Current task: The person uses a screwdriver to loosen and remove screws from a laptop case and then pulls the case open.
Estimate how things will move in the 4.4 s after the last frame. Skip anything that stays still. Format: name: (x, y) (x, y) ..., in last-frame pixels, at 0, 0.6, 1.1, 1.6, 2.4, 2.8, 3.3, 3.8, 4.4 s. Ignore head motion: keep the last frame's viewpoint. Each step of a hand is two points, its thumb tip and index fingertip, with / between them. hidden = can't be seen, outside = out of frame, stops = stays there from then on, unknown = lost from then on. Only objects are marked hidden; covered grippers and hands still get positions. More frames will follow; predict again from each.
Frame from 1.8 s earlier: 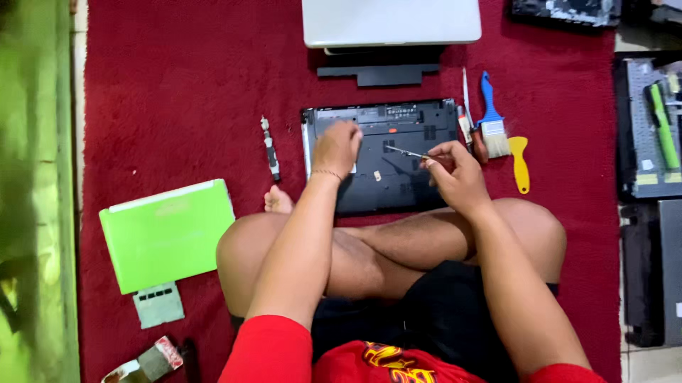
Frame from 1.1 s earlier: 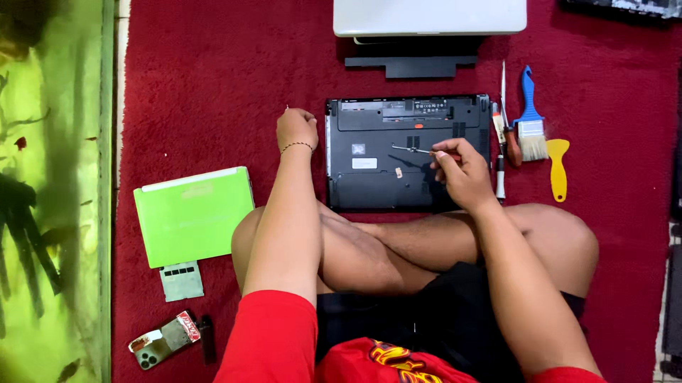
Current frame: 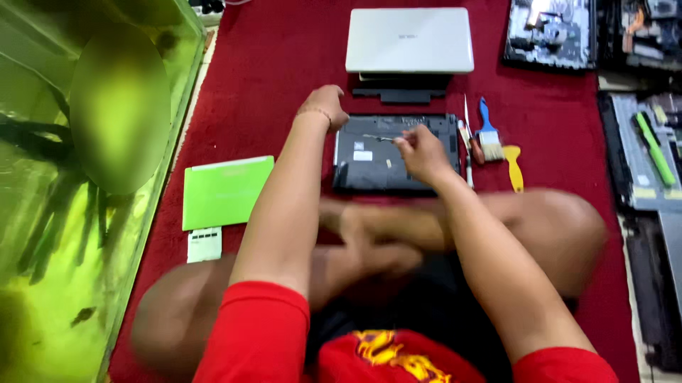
small metal screwdriver: (388, 139) (364, 139) (335, 145) (329, 148) (328, 149) (331, 153) (329, 152) (353, 128) (364, 140)
left hand: (343, 117)/(341, 96) (324, 170)/(321, 170) (332, 164)/(328, 168) (330, 162)/(329, 165) (330, 167)/(331, 169) (332, 169)/(332, 170) (332, 166)/(334, 168) (334, 168)/(334, 168) (332, 166)/(330, 161)
right hand: (398, 139)/(407, 142) (361, 143)/(363, 140) (338, 146)/(343, 144) (337, 146)/(341, 147) (335, 143)/(340, 150) (339, 148)/(344, 155) (340, 146)/(341, 148) (356, 130)/(356, 127) (368, 146)/(366, 138)

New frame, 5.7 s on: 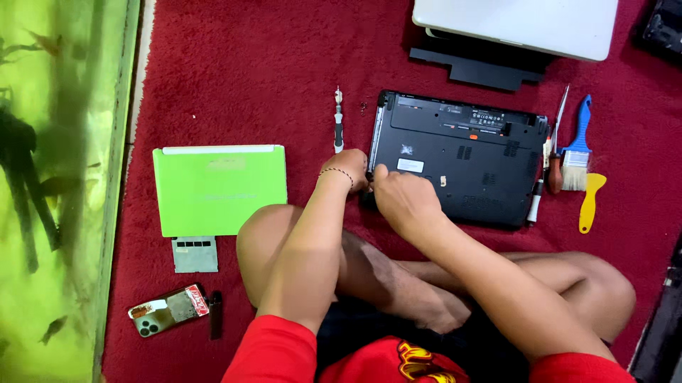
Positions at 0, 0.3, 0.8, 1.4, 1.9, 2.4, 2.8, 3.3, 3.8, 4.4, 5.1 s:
left hand: (365, 185)/(362, 181) (361, 182)/(358, 176) (366, 187)/(362, 184) (363, 189)/(365, 187) (365, 185)/(365, 183) (366, 177)/(364, 180) (369, 187)/(368, 185) (367, 183)/(364, 177) (367, 166)/(366, 176) stops
right hand: (389, 186)/(388, 187) (381, 185)/(381, 188) (390, 176)/(387, 177) (388, 179)/(382, 175) (391, 181)/(385, 178) (391, 180)/(385, 183) (390, 173)/(391, 177) (382, 180)/(378, 175) (386, 182)/(379, 178) (387, 186)/(380, 176) (382, 189)/(380, 172)

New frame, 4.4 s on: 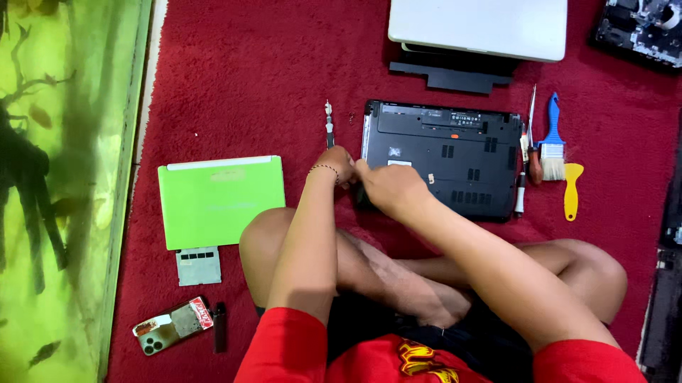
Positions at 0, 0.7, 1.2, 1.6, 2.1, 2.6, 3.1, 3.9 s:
small metal screwdriver: (356, 174) (361, 172) (358, 170) (362, 169) (375, 170) (397, 155) (401, 167) (378, 174)
left hand: (357, 174)/(354, 181) (359, 172)/(361, 177) (356, 171)/(360, 173) (362, 174)/(365, 175) (358, 176)/(361, 176) (368, 172)/(369, 168) (353, 141)/(352, 138) (355, 128)/(350, 127)
right hand: (377, 182)/(370, 175) (372, 186)/(369, 170) (375, 182)/(365, 169) (376, 181)/(372, 169) (383, 173)/(386, 167) (407, 158)/(408, 150) (404, 173)/(407, 166) (391, 177)/(391, 174)

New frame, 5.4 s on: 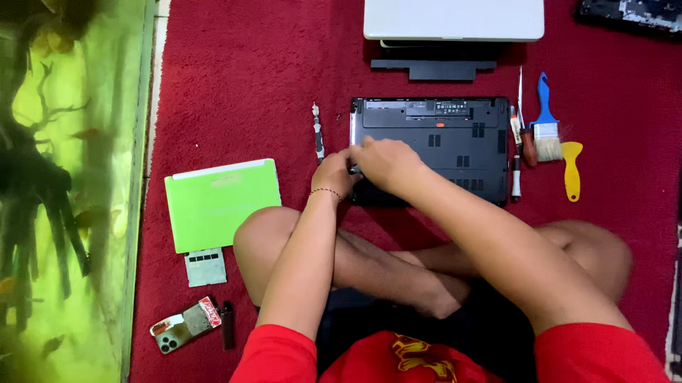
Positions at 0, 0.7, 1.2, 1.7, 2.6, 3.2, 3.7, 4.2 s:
small metal screwdriver: (354, 164) (352, 160) (351, 164) (351, 165) (385, 154) (444, 159) (442, 163) (439, 163)
right hand: (366, 157)/(365, 158) (363, 162)/(361, 153) (359, 171)/(357, 156) (363, 174)/(355, 154) (389, 149)/(391, 147) (449, 160)/(451, 155) (448, 161)/(453, 164) (445, 165)/(451, 167)

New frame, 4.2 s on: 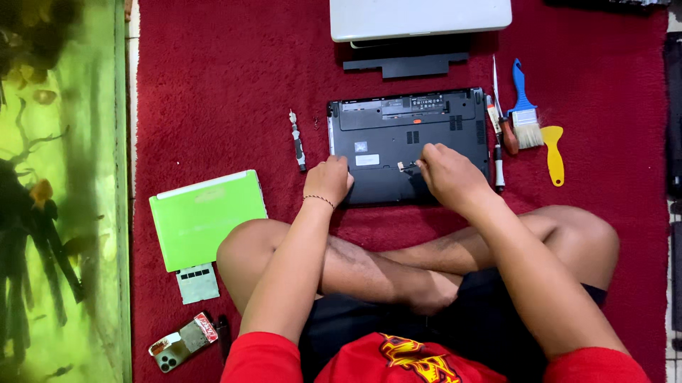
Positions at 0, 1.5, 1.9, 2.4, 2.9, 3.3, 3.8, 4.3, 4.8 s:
small metal screwdriver: (417, 162) (404, 162) (402, 164) (404, 164) (401, 164) (399, 164) (405, 165) stops
left hand: (345, 175)/(341, 172) (314, 135)/(313, 135) (301, 127)/(303, 121) (372, 166)/(374, 156) (388, 196)/(392, 177) (390, 185)/(391, 169) (398, 174)/(397, 169) stops
right hand: (423, 164)/(429, 165) (409, 163)/(415, 156) (407, 167)/(411, 159) (418, 166)/(414, 156) (406, 162)/(408, 151) (406, 164)/(407, 155) (417, 165)/(416, 160) (410, 168)/(418, 161) (414, 173)/(417, 162)

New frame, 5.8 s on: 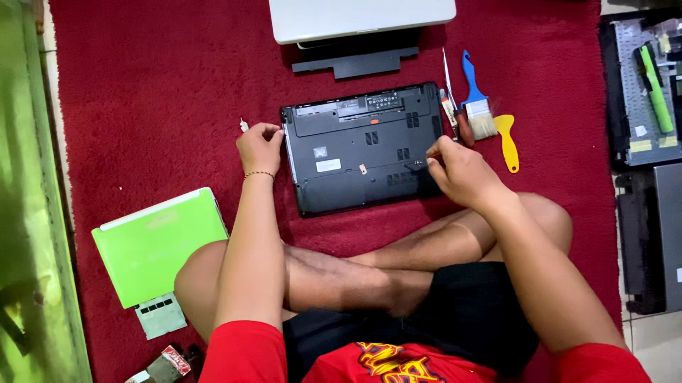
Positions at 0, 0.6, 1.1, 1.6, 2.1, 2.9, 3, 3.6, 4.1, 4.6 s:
small metal screwdriver: (428, 161) (414, 165) (412, 163) (405, 163) (412, 161) (415, 160) (410, 164) (416, 163) stops
left hand: (281, 133)/(279, 129) (278, 137)/(274, 128) (357, 177)/(355, 159) (385, 209)/(381, 180) (387, 209)/(392, 173) (395, 204)/(399, 171) stops
right hand: (428, 163)/(431, 155) (416, 164)/(432, 163) (425, 169)/(421, 161) (410, 170)/(410, 170) (425, 164)/(426, 166) (428, 164)/(424, 155) (417, 173)/(415, 160) (420, 171)/(418, 151) (421, 171)/(416, 151) (423, 163)/(424, 153)

